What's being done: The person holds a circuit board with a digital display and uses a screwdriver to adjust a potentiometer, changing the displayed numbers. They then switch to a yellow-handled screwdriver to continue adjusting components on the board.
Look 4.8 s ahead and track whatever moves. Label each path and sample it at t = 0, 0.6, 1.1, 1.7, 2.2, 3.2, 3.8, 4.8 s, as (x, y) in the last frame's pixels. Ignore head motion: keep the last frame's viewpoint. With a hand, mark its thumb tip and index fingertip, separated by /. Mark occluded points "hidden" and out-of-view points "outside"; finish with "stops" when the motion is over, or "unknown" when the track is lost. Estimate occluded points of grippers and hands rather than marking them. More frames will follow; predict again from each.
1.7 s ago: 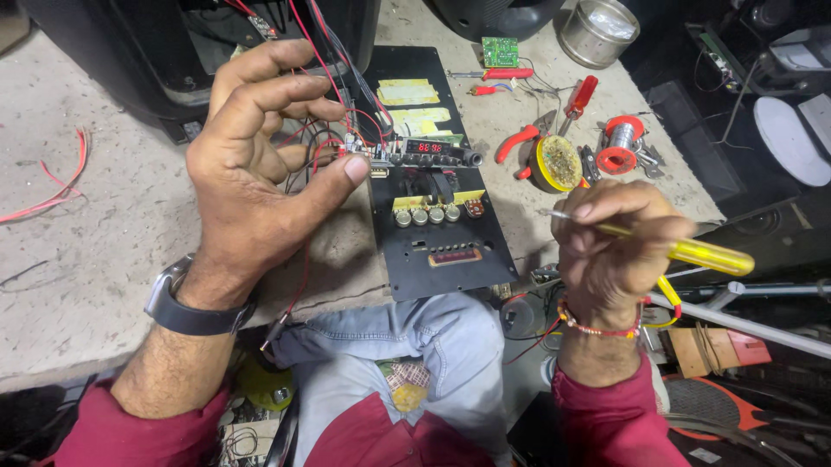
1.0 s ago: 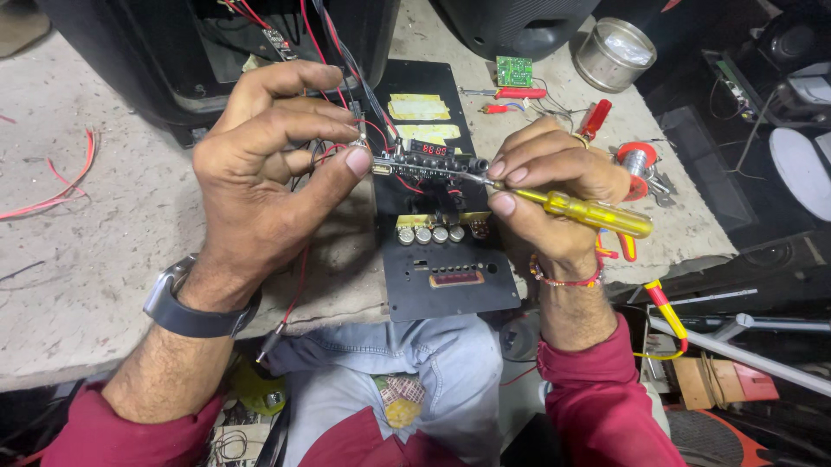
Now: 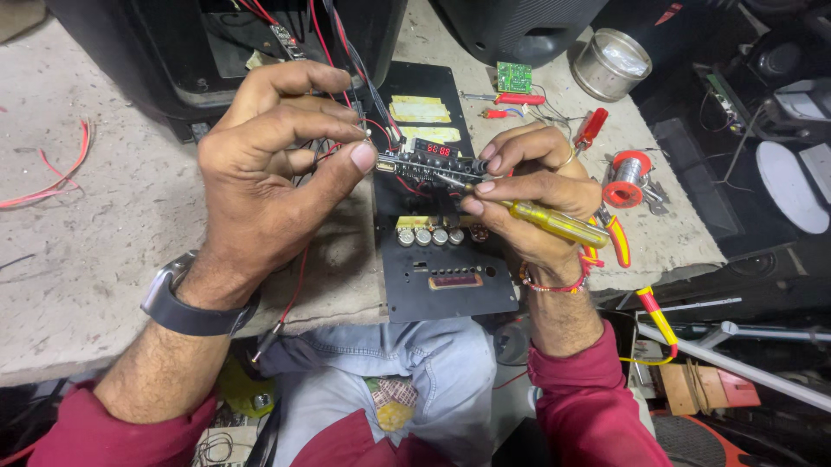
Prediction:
left hand: (369, 152)/(359, 133) (372, 157)/(361, 140) (373, 160)/(365, 138) (370, 165)/(360, 147) (370, 164)/(361, 146) (365, 159)/(356, 144) (365, 156)/(356, 141) (362, 176)/(353, 160)

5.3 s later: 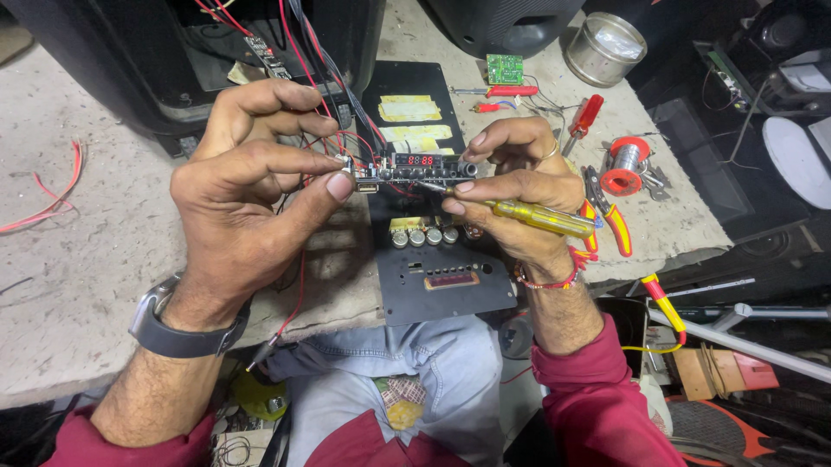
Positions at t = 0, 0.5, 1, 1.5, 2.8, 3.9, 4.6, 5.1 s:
green circuit board with red digital display: (410, 170) (411, 171) (411, 172) (410, 173) (380, 190) (369, 160) stops
yellow-handled screwdriver: (505, 208) (507, 208) (507, 208) (506, 210) (543, 203) (481, 168) stops
left hand: (348, 184)/(336, 165) (350, 183)/(339, 168) (349, 185)/(336, 173) (350, 184)/(337, 169) (326, 176)/(310, 108) (292, 300)/(279, 276) (344, 414)/(341, 383) (432, 319)/(434, 287)
right hand: (447, 206)/(464, 189) (448, 206)/(466, 190) (448, 207)/(466, 190) (450, 211)/(467, 193) (531, 185)/(520, 162) (493, 292)/(475, 272) (514, 240)/(515, 218) (528, 256)/(547, 240)

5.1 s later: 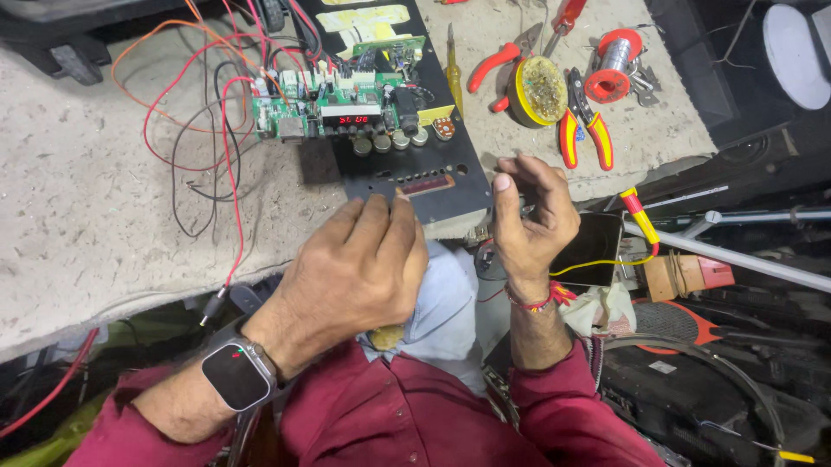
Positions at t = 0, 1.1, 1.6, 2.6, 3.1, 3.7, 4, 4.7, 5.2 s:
black control panel with knobs: (396, 106) (401, 81) (379, 65) (377, 53) (385, 59) (392, 63) stops
left hand: (399, 254)/(400, 219) (426, 259)/(442, 228) (412, 254)/(427, 221) (413, 247)/(425, 214) (418, 252)/(432, 216) (422, 259)/(439, 217) (422, 260)/(441, 214) (424, 253)/(438, 213) (427, 247)/(439, 212)
right hand: (505, 178)/(525, 159) (484, 138)/(517, 96) (465, 123)/(504, 84) (490, 119)/(497, 78) (463, 144)/(517, 99) (442, 172)/(474, 152) (437, 176)/(478, 150) (460, 135)/(467, 84) (460, 123)/(460, 83)

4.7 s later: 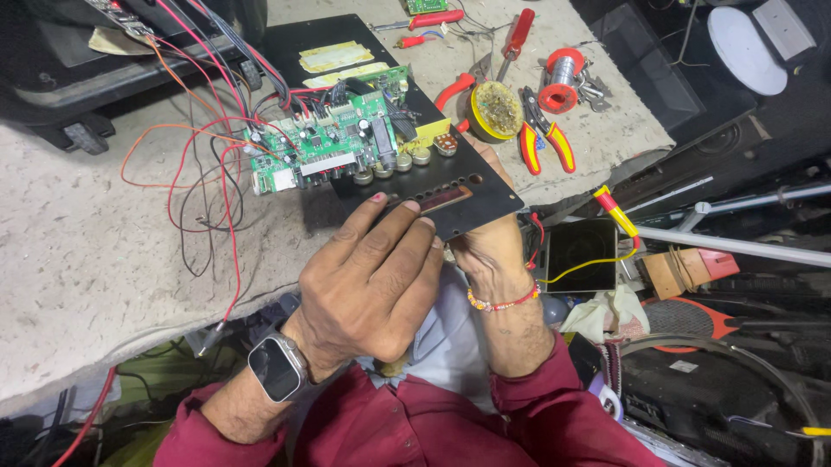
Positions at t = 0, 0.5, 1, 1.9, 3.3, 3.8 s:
black control panel with knobs: (384, 134) (386, 133) (385, 132) (389, 131) (402, 128) (403, 130)
left hand: (428, 278)/(435, 244) (430, 272)/(436, 242) (431, 266)/(434, 242) (432, 274)/(438, 242) (452, 264)/(454, 242) (451, 270)/(454, 242)
right hand: (446, 176)/(446, 134) (445, 165)/(440, 133) (444, 179)/(440, 139) (439, 191)/(437, 176) (448, 198)/(447, 182) (450, 204)/(447, 186)

